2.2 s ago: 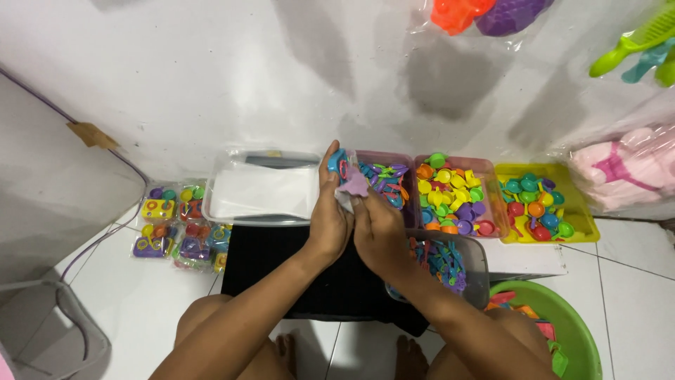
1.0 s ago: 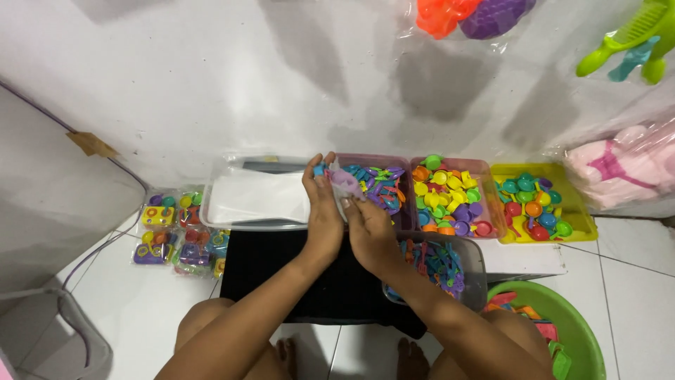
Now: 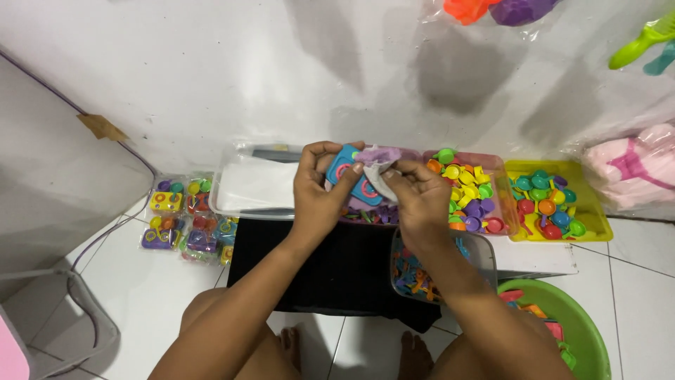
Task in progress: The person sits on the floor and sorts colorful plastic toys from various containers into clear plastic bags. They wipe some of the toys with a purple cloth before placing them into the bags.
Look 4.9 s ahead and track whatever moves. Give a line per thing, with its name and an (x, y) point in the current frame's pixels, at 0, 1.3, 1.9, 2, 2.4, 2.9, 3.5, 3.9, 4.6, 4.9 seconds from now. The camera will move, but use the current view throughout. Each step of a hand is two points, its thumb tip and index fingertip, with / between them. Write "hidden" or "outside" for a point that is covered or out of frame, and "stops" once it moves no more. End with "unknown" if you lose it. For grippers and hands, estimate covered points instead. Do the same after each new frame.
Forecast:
purple and grey cloth: (379, 166) (370, 199) (431, 192) (441, 191) (544, 166) outside (671, 190) (545, 151) (404, 176) (373, 168)
blue toy stove: (354, 176) (314, 169) (339, 273) (338, 278) (345, 273) stops
teal toy pan: hidden hidden hidden hidden hidden hidden (558, 176) (527, 160) (478, 168) (454, 172)
left hand: (361, 169)/(338, 147) (308, 171)/(296, 152) (341, 262)/(349, 257) (344, 266)/(346, 258) (382, 252)/(383, 239) (540, 198)/(540, 190) (549, 186)/(548, 158) (527, 180)/(526, 145) (401, 195)/(405, 188) (387, 190)/(386, 178)
right hand: (381, 174)/(386, 164) (418, 170)/(389, 163) (443, 176)/(437, 166) (464, 166)/(453, 160) (593, 170)/(589, 150) outside outside (555, 181)/(540, 195) (426, 175)/(425, 161) (414, 183)/(395, 169)

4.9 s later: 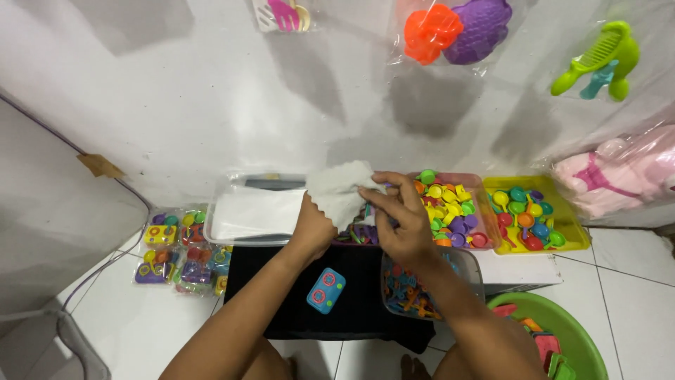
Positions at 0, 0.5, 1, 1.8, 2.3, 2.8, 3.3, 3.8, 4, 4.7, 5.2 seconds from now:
purple and grey cloth: (342, 190) (385, 200) (414, 189) (351, 202) (355, 190) (388, 200) (482, 213) (487, 180) (486, 192) (486, 203) (466, 207)
teal toy pan: (420, 191) (378, 198) (363, 190) hidden hidden (325, 191) (319, 232) (314, 267) (312, 279) stops
left hand: (358, 210)/(357, 199) (376, 208)/(380, 191) (354, 201)/(359, 176) (364, 215)/(360, 200) (361, 207)/(362, 191) (316, 190)/(320, 181) (308, 282)/(313, 283) (328, 282)/(316, 277) (372, 249)/(365, 246) (425, 224)/(427, 215) (433, 230)/(441, 208)
right hand: (379, 202)/(361, 190) (375, 212)/(389, 177) (430, 185)/(435, 188) (380, 201)/(377, 193) (378, 206)/(378, 201) (413, 201)/(409, 191) (501, 192)/(483, 185) (492, 201)/(504, 169) (513, 191)/(507, 180) (489, 201)/(493, 193) (465, 201)/(481, 196)

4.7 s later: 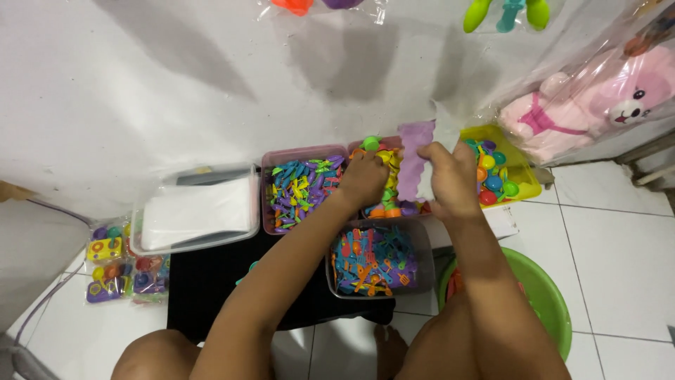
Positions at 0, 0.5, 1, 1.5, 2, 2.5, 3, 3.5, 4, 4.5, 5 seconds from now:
purple and grey cloth: (424, 154) (403, 163) (349, 185) (339, 180) (320, 181) (297, 184) (316, 194) (304, 222) (291, 193) (284, 201) (289, 207)
yellow toy pot: hidden (374, 179) (343, 185) (304, 192) (295, 193) (286, 194) (273, 195) (286, 208) (284, 201) (279, 193) (285, 201)
left hand: (380, 185)/(381, 174) (379, 193)/(384, 167) (324, 181)/(326, 170) (318, 200)/(312, 182) (311, 209)/(303, 179) (299, 209)/(285, 175) (286, 206)/(276, 178) (304, 214)/(295, 188) (300, 209)/(281, 190) (297, 204)/(280, 189) (299, 203)/(289, 205)
right hand: (426, 151)/(430, 142) (400, 157)/(418, 147) (348, 167)/(346, 159) (352, 151)/(349, 155) (324, 178)/(323, 179) (310, 195)/(298, 201) (340, 163)/(331, 175) (318, 176)/(296, 193) (311, 181)/(302, 191) (303, 187)/(289, 184) (299, 195)/(300, 196)

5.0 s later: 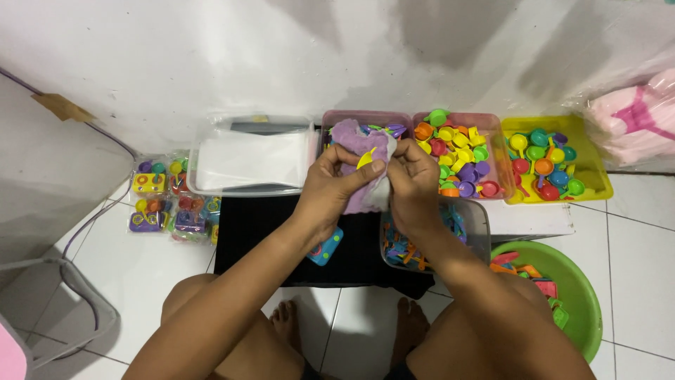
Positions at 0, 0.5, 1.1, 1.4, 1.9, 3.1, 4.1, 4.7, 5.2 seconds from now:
purple and grey cloth: (366, 167) (449, 132) (483, 125) (473, 131) (470, 130) (378, 151) (496, 99) (494, 113) (487, 113)
yellow toy pot: (366, 159) (367, 183) (351, 243) stops
small purple toy vegetable pair: hidden hidden hidden hidden hidden (367, 128) hidden (369, 222) (369, 222)
left hand: (382, 164)/(364, 165) (377, 203)/(367, 176) (365, 186)/(362, 181) (360, 189)/(355, 178) (355, 180)/(356, 175) (364, 144)/(366, 128) (357, 222)/(361, 224) (392, 149)/(390, 144) (391, 149)/(389, 148)
right hand: (380, 156)/(380, 157) (446, 144)/(452, 125) (470, 130)/(474, 116) (464, 128)/(466, 116) (466, 123)/(465, 117) (375, 133)/(381, 136) (548, 100)/(527, 77) stops

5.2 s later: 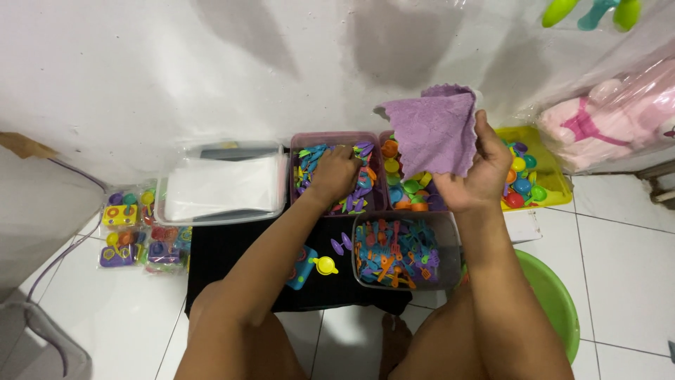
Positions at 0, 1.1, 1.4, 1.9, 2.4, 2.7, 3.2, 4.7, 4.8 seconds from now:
purple and grey cloth: (432, 131) (351, 159) (346, 166) (335, 170) (346, 171) (343, 174) (445, 137) (455, 137) (455, 133)
small pink toy vegetable pair: hidden (342, 160) (331, 158) (320, 164) (322, 168) (316, 165) (291, 273) hidden hidden
left hand: (357, 169)/(356, 167) (353, 175)/(355, 168) (331, 159)/(340, 172) (328, 161)/(330, 174) (328, 161)/(332, 176) (320, 164)/(331, 173) (310, 251)/(309, 251) (399, 236)/(399, 236) (397, 238)/(401, 232)
right hand: (482, 114)/(463, 100) (355, 168)/(356, 156) (343, 171)/(346, 161) (335, 174)/(335, 164) (351, 156)/(351, 146) (347, 159)/(351, 149) (445, 123)/(435, 118) (465, 126)/(455, 118) (464, 127)/(453, 119)

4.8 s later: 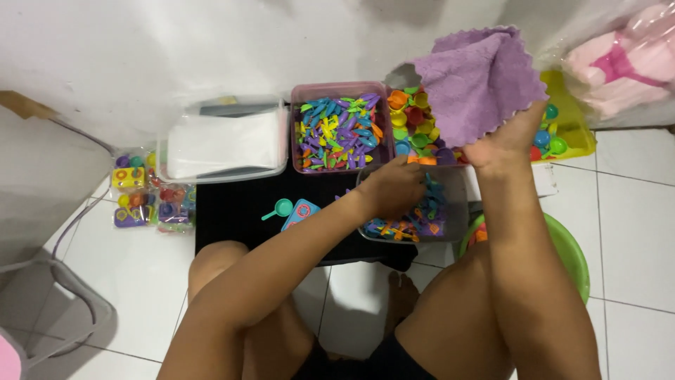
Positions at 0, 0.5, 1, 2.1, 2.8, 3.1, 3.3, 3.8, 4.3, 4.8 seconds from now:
purple and grey cloth: (480, 82) (477, 86) (480, 85) (479, 87) (485, 86) (495, 82) (365, 124) (336, 99) (345, 106) (337, 131)
orange toy utensil set: hidden hidden hidden hidden (411, 187) (373, 139) (344, 125) (318, 104) (331, 147) (326, 163)
left hand: (410, 201)/(413, 194) (413, 180)/(413, 178) (415, 184)/(418, 190) (392, 219)/(410, 213) (405, 191)/(405, 198) (364, 138)/(376, 131) (331, 107)/(349, 104) (309, 117)/(324, 105) (326, 127)/(336, 143) (332, 139)/(338, 147)
right hand: (490, 74)/(478, 66) (492, 74)/(479, 64) (499, 72)/(486, 60) (513, 72)/(499, 55) (517, 70)/(500, 52) (533, 69)/(515, 49) (374, 140)/(377, 123) (324, 132)/(323, 93) (369, 115)/(355, 111) (354, 146)/(341, 121)

